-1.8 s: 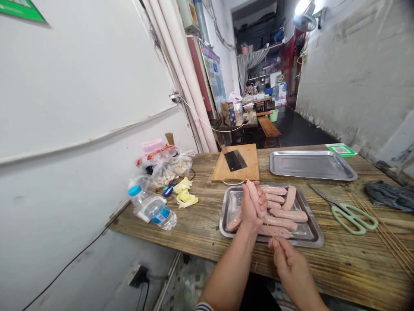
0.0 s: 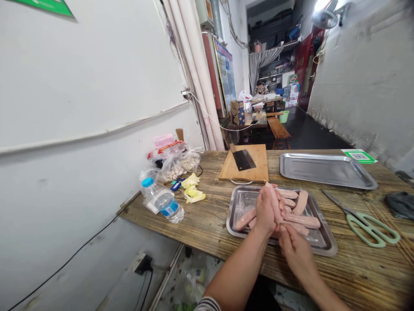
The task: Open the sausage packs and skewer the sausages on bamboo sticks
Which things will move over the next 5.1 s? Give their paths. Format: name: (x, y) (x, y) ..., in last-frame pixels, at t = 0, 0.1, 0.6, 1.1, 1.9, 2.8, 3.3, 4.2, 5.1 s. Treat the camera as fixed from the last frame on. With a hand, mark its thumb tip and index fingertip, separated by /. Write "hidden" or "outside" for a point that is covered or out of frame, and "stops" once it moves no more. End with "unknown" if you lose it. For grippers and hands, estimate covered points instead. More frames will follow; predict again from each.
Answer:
pink sausage: (274, 203) (275, 205) (278, 200) (277, 202) (279, 206) (310, 160) (295, 158) (247, 200) (245, 203)
pink sausage: (245, 219) (245, 219) (245, 219) (245, 219) (245, 219) (245, 219) (245, 219) hidden (281, 201)
bamboo skewer: (282, 227) (284, 228) (293, 227) (295, 228) (299, 230) (324, 168) (305, 168) (261, 189) hidden
left hand: (266, 188)/(275, 187) (269, 188)/(272, 187) (271, 188)/(273, 183) (267, 186)/(271, 185) (262, 185)/(271, 191) (271, 190)/(270, 185) (261, 191)/(257, 186) (253, 219)/(254, 213) (278, 202)/(275, 192)
right hand: (280, 228)/(275, 234) (284, 232)/(279, 231) (292, 234)/(287, 228) unknown

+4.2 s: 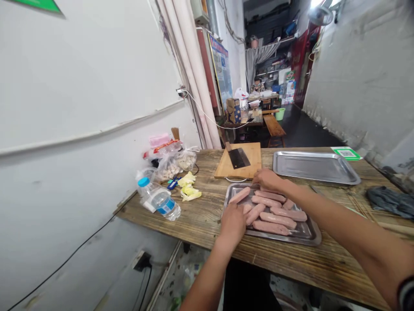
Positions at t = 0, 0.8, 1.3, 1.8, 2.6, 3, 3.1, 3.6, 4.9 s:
pink sausage: hidden (268, 196) (263, 190) (257, 190) (260, 193) (260, 192) (260, 191) (264, 192) (264, 195)
bamboo skewer: hidden (412, 273) (379, 266) (346, 259) (287, 234) (286, 233) (286, 233) (286, 229) (280, 231)
left hand: (246, 214)/(247, 209) (268, 198)/(266, 189) (259, 177)/(269, 180) (250, 178)/(257, 182) (254, 182)/(261, 185) stops
right hand: (257, 182)/(255, 186) (400, 253)/outside unknown

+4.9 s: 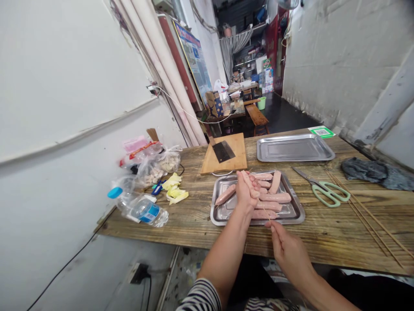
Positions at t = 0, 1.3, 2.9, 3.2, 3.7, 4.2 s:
pink sausage: (248, 183) (252, 184) (261, 185) (259, 187) (260, 186) (264, 186)
bamboo skewer: (267, 216) (273, 245) hidden (284, 253) (281, 251) (283, 249)
left hand: (239, 169)/(248, 173) (241, 169)/(252, 174) (256, 171)/(262, 169) (247, 170)/(260, 172) (250, 171)/(262, 172) (255, 173)/(266, 173)
right hand: (274, 228)/(265, 223) (264, 211)/(258, 216) unknown

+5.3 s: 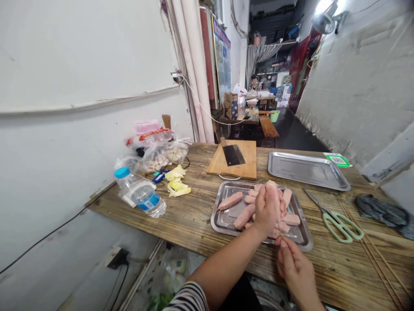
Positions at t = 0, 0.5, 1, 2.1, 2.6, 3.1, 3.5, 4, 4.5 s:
pink sausage: (274, 204) (277, 203) (279, 204) (270, 199) (272, 199) (276, 200) (277, 202) (263, 192) (232, 184)
bamboo skewer: hidden (282, 235) (283, 232) (277, 240) (279, 239) (278, 232) (279, 232) (276, 226) (220, 176)
left hand: (273, 188)/(277, 189) (276, 189)/(281, 195) (272, 190)/(284, 198) (262, 183)/(274, 182) (266, 185)/(276, 187) (270, 186)/(280, 188) (269, 187)/(284, 194) (260, 182)/(270, 191) (229, 189)/(231, 186)

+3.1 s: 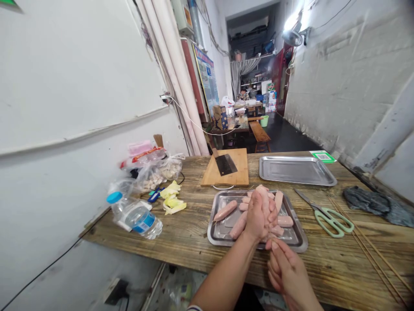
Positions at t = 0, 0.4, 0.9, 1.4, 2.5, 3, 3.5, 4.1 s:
pink sausage: (264, 204) (266, 206) (254, 198) (224, 194) (221, 207) (225, 204) (224, 204) (228, 193)
bamboo skewer: (270, 236) (272, 235) (269, 230) (211, 188) (244, 192) (241, 195) stops
left hand: (257, 191)/(267, 192) (256, 192)/(272, 197) (249, 188)/(259, 195) (221, 199)/(224, 195) (231, 203)/(232, 206) (232, 198)/(228, 196) (230, 198)/(226, 199) (232, 199)/(229, 196)
right hand: (271, 240)/(269, 247) (269, 233)/(266, 238) (280, 253)/(271, 251) (271, 274)/(264, 276) (280, 288)/(272, 292) unknown

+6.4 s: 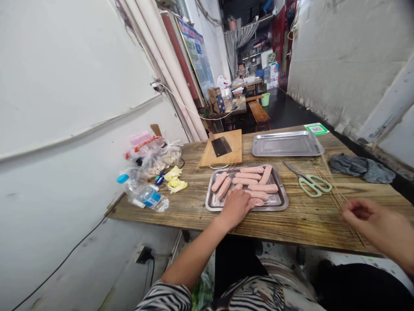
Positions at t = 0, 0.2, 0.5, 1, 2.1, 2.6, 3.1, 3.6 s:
pink sausage: (255, 203) (255, 203) (259, 201) (256, 183) (249, 172) (247, 173) (244, 172) (249, 171)
bamboo skewer: (333, 183) (317, 191) (297, 202) (301, 200) (290, 214) (279, 216) (292, 223) (311, 233)
left hand: (254, 203)/(250, 200) (257, 207)/(253, 200) (260, 206)/(256, 201) (259, 182)/(263, 180) (244, 160)/(250, 162) (241, 162)/(245, 166) (238, 163)/(243, 165) (244, 161)/(251, 164)

